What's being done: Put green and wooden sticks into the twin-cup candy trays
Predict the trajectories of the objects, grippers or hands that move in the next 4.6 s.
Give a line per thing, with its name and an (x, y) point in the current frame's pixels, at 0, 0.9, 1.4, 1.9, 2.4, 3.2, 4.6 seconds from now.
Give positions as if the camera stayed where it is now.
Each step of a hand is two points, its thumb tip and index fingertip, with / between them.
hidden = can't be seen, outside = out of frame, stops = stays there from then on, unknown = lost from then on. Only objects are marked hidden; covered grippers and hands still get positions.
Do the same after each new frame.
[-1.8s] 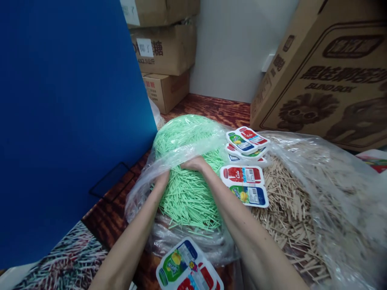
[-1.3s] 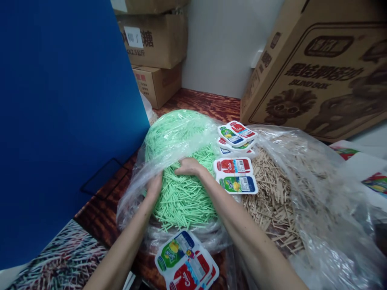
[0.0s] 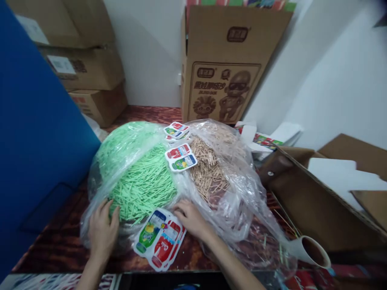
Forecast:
clear plastic bag of green sticks: (132, 173) (153, 151) stops
clear plastic bag of wooden sticks: (218, 173) (214, 165) (215, 162) (212, 170) (216, 162) (217, 159) (215, 154)
left hand: (119, 206)/(117, 198) (218, 185)/(218, 184) (233, 156)/(234, 163) unknown
right hand: (176, 210)/(172, 213) (235, 168)/(238, 164) (221, 169)/(219, 163) (233, 192)/(244, 184) (227, 177)/(227, 178) (237, 172)/(233, 168) (239, 154)/(242, 155)

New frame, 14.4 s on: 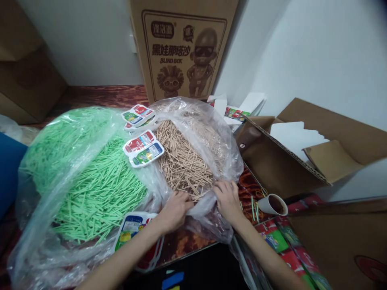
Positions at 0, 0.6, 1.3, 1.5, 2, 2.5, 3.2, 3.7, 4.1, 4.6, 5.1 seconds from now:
twin-bottle printed candy tray: (137, 232) (137, 232) (137, 232) (137, 232) (137, 232) (137, 232) (137, 232) (137, 232) (146, 238) (148, 236) (156, 225)
twin-bottle printed candy tray: hidden hidden hidden hidden hidden hidden hidden hidden (148, 245) (146, 244) (157, 229)
left hand: (187, 209)/(191, 212) (190, 205)/(193, 203) (190, 196)/(195, 191) (190, 197)/(193, 193) (195, 209)/(199, 194) (195, 212)/(200, 199) (190, 211)/(195, 200) (185, 209)/(192, 201) (127, 248)/(130, 246) (124, 249)/(125, 252) (135, 226)/(138, 232)
right hand: (219, 196)/(210, 189) (216, 184)/(214, 186) (222, 193)/(210, 185) (206, 210)/(197, 202) (218, 189)/(207, 189) unknown

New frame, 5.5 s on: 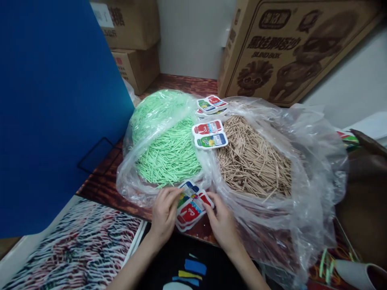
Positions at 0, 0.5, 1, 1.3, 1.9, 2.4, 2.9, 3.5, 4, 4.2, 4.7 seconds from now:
twin-bottle printed candy tray: (189, 205) (189, 207) (190, 209) (201, 228) (187, 215) (185, 220) (186, 218) (205, 231) (233, 229) (220, 237) (173, 199)
twin-bottle printed candy tray: (196, 207) (187, 206) (180, 205) (176, 205) stops
small bunch of green sticks: hidden hidden hidden hidden hidden hidden hidden (185, 146) (189, 145) (193, 147) (196, 156)
left hand: (177, 197)/(184, 190) (183, 191)/(183, 200) (185, 196)/(184, 203) (195, 209)/(196, 215) (184, 201)/(184, 206) (182, 205)/(184, 209) (182, 201)/(184, 205) (199, 208)/(201, 212) (232, 214)/(233, 213) (221, 214)/(224, 216) (174, 183)/(174, 183)
right hand: (207, 203)/(203, 195) (196, 191)/(199, 200) (193, 190)/(198, 201) (205, 185)/(200, 185) (210, 178)/(205, 172) (212, 191)/(205, 192) (188, 154)/(182, 151) (184, 145)/(178, 143) (184, 145)/(181, 139) (186, 145)/(184, 137) (187, 150)/(186, 148)

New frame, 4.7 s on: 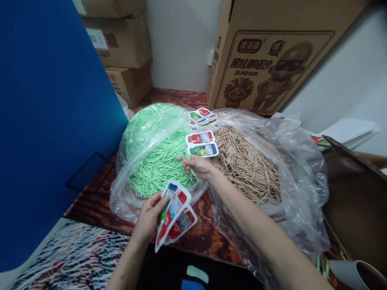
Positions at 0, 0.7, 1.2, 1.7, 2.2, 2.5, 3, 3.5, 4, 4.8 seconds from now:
twin-bottle printed candy tray: (170, 213) (168, 158) (172, 180) (175, 189) (169, 195) (172, 195) (176, 200) (187, 222) (199, 226) (207, 224)
small bunch of green sticks: (190, 167) (196, 186) (206, 207) (210, 207) (208, 207) (208, 207) (208, 207) (211, 206) (227, 193) (212, 193)
left hand: (170, 196)/(170, 196) (168, 156)/(167, 157) (168, 172)/(165, 172) (171, 184)/(167, 183) (167, 188)/(164, 186) (170, 188)/(166, 185) (170, 191)/(167, 191) (178, 208)/(178, 211) (192, 209)/(190, 216) (197, 206)/(198, 209)
right hand: (181, 161)/(180, 160) (188, 182)/(187, 180) (203, 206)/(198, 201) (205, 204)/(200, 206) (202, 205)/(198, 207) (202, 204)/(198, 207) (203, 204)/(197, 206) (205, 203)/(200, 206) (219, 190)/(215, 192) (209, 197)/(204, 189)

